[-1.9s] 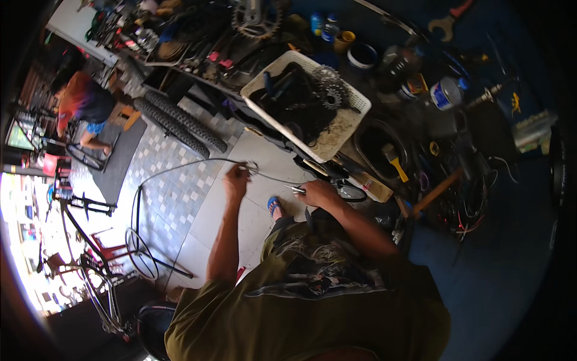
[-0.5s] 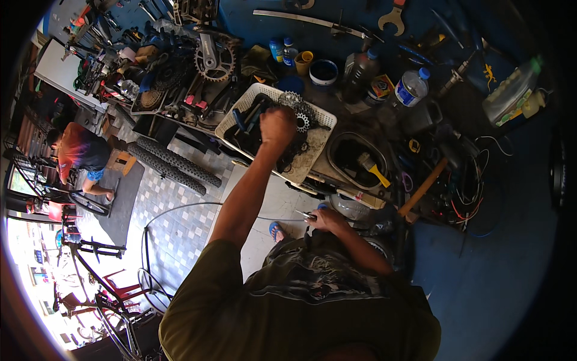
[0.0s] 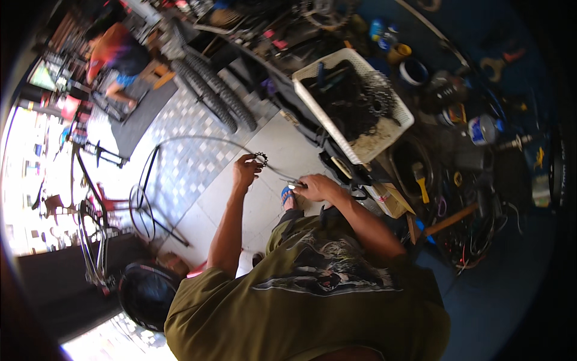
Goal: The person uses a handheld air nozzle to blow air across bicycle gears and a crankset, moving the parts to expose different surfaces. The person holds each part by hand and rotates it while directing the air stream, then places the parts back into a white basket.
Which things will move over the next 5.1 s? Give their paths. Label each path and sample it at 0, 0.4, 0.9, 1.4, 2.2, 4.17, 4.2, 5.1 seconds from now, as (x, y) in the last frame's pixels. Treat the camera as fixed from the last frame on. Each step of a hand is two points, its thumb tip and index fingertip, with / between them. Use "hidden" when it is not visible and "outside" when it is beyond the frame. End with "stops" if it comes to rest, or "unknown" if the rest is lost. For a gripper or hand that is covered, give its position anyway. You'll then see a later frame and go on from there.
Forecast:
metal air nozzle with hose: (298, 185) (266, 182) (272, 178) (282, 177) (308, 175) (254, 190) (255, 191) (262, 178)
small sprocket: (260, 160) (261, 180) (267, 176) (265, 174) (273, 147) hidden hidden hidden
small sprocket: hidden hidden hidden hidden hidden (250, 188) (250, 187) (258, 177)
left hand: (254, 160)/(256, 156) (253, 181)/(255, 178) (262, 177)/(264, 176) (260, 176)/(260, 171) (265, 150)/(265, 145) (240, 190)/(243, 189) (240, 189)/(244, 188) (248, 178)/(250, 177)
right hand: (296, 189)/(301, 186) (269, 184)/(279, 182) (275, 180)/(285, 178) (281, 182)/(290, 179) (310, 182)/(317, 178) (257, 191)/(267, 187) (256, 190)/(267, 186) (264, 181)/(273, 178)

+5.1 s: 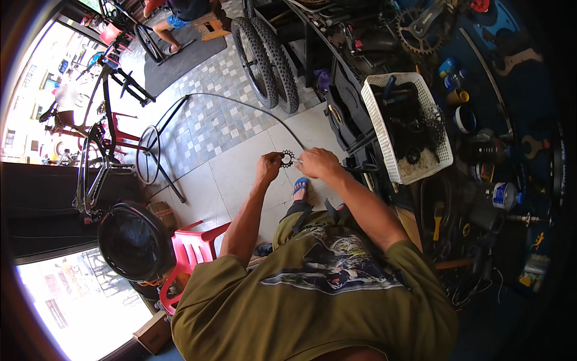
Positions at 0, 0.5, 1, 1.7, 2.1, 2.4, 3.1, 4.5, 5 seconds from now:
metal air nozzle with hose: (298, 162) (304, 159) (303, 163) (338, 189) (355, 206) (357, 212) (331, 191) (275, 168) (271, 177)
small sprocket: (287, 159) (285, 154) (291, 152) (311, 139) (403, 147) (401, 154) hidden hidden hidden
black derailleur cage plate: hidden hidden hidden hidden hidden (403, 96) (312, 125) (255, 169) (258, 164)
left hand: (279, 156)/(281, 156) (279, 155)/(280, 150) (283, 154)/(284, 149) (309, 138)/(312, 134) (406, 142)/(409, 138) (413, 112)/(400, 104) (311, 116)/(308, 112) (257, 168)/(254, 169) (260, 162)/(256, 163)
right hand: (299, 166)/(307, 165) (302, 168)/(311, 167) (305, 165)/(314, 164) (337, 195)/(343, 196) (352, 208)/(355, 208) (353, 215)/(355, 214) (331, 196)/(336, 196) (274, 171)/(285, 170) (275, 178)/(284, 177)

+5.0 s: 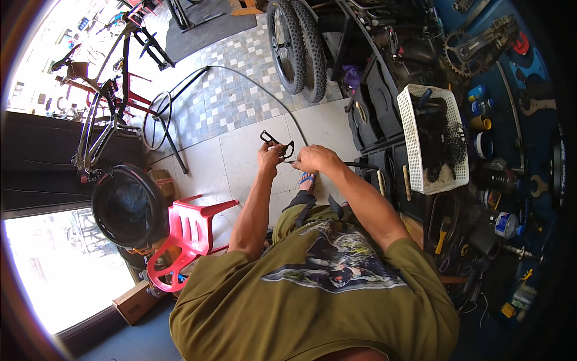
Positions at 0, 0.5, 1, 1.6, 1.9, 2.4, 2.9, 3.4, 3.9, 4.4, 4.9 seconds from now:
metal air nozzle with hose: (292, 162) (290, 145) (288, 138) (297, 144) (297, 139) (297, 143) (293, 151) (307, 151) (319, 146) (339, 158) (362, 198)
black derailleur cage plate: (278, 146) (280, 149) (284, 150) (277, 146) (282, 142) (285, 144) (276, 139) (288, 136) (300, 134) (309, 136) (432, 141)
left hand: (281, 145)/(276, 144) (285, 150)/(284, 150) (289, 154)/(286, 152) (279, 146)/(280, 148) (281, 142)/(285, 143) (282, 144)/(286, 144) (276, 138)/(280, 136) (288, 133)/(290, 131) (300, 130)/(303, 129) (309, 133)/(312, 133) (433, 137)/(435, 136)
right hand: (297, 164)/(305, 165) (292, 150)/(301, 149) (290, 145)/(298, 144) (298, 152)/(308, 150) (296, 146)/(306, 146) (299, 144)/(306, 144) (295, 153)/(303, 151) (308, 157)/(314, 156) (319, 154)/(327, 156) (335, 161)/(341, 162) (360, 203)/(363, 199)

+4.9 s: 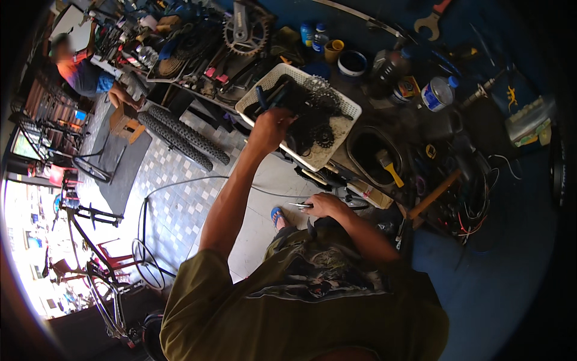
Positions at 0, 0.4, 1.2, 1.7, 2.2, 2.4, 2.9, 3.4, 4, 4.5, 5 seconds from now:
metal air nozzle with hose: (302, 206) (318, 206) (317, 211) (304, 208) (307, 209) (306, 210) (279, 204) (227, 220) (235, 213) (237, 212) (236, 208)
medium dark sprocket: hidden hidden hidden hidden (331, 103) (329, 103) (238, 175) (231, 224) (231, 216) (224, 213) (233, 210)
left hand: (287, 118)/(290, 115) (318, 148)/(318, 148) (327, 115)/(312, 87) (336, 114)/(316, 86) (335, 116)/(327, 90) (330, 114)/(332, 95) (231, 176)/(231, 173) (225, 226)/(227, 226) (225, 219)/(227, 219) (224, 217)/(225, 216) (229, 215)/(230, 212)
right hand: (302, 211)/(306, 205) (316, 212)/(319, 208) (314, 217)/(318, 211) (301, 216)/(305, 209) (305, 218)/(308, 211) (302, 218)/(306, 212) (279, 209)/(287, 205) (232, 226)/(238, 218) (236, 218)/(244, 210) (239, 216)/(246, 212) (237, 211)/(245, 206)

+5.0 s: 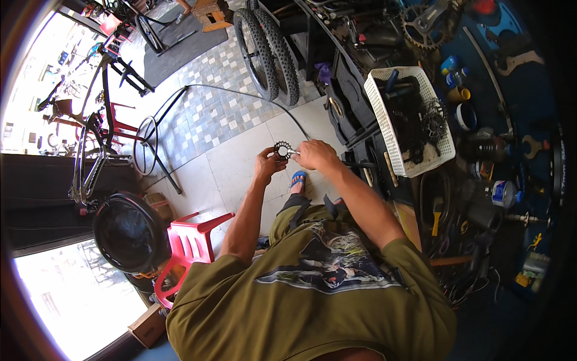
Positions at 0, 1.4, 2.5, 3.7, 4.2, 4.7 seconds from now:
metal air nozzle with hose: (295, 153) (298, 147) (353, 204) (326, 170) (273, 167) (269, 154)
medium dark sprocket: (282, 151) (287, 149) (412, 147) hidden hidden hidden
large spoked sprocket: hidden hidden (431, 123) (290, 122) (258, 158) (263, 153)
left hand: (276, 154)/(277, 150) (280, 151)/(281, 147) (411, 142)/(414, 137) (283, 120)/(284, 119) (251, 162)/(253, 157) (255, 157)/(256, 152)
right hand: (295, 157)/(304, 157) (297, 153)/(308, 151) (348, 208)/(351, 205) (325, 174)/(331, 176) (274, 166)/(284, 166) (267, 160)/(277, 158)

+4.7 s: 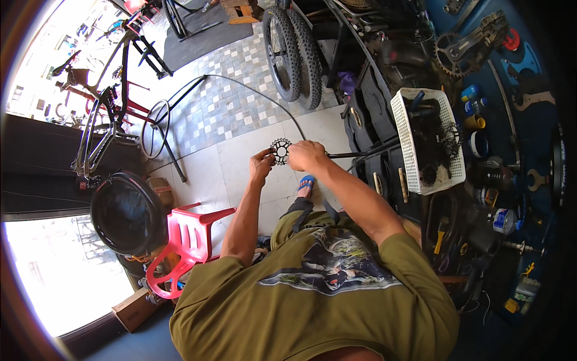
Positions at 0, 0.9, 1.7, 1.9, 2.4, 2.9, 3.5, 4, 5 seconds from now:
metal air nozzle with hose: (289, 153) (307, 148) (305, 157) (306, 150) (304, 147) (319, 154) (364, 207) (369, 214) (310, 159)
large spoked sprocket: (281, 152) (287, 148) (280, 144) (282, 145) (292, 144) (307, 152) (427, 149) hidden hidden
medium spoked sprocket: hidden hidden hidden hidden hidden hidden (453, 147) (444, 129) (294, 152)
left hand: (272, 155)/(274, 150) (278, 150)/(280, 146) (277, 150)/(277, 143) (274, 151)/(272, 141) (282, 149)/(283, 142) (298, 154)/(299, 148) (424, 134)/(434, 134) (438, 135)/(437, 126) (285, 149)/(286, 146)
right hand: (287, 160)/(296, 158) (306, 154)/(315, 154) (302, 166)/(310, 165) (304, 160)/(313, 160) (305, 153)/(314, 152) (318, 161)/(326, 162) (362, 212)/(362, 210) (366, 217)/(365, 214) (310, 161)/(313, 159)

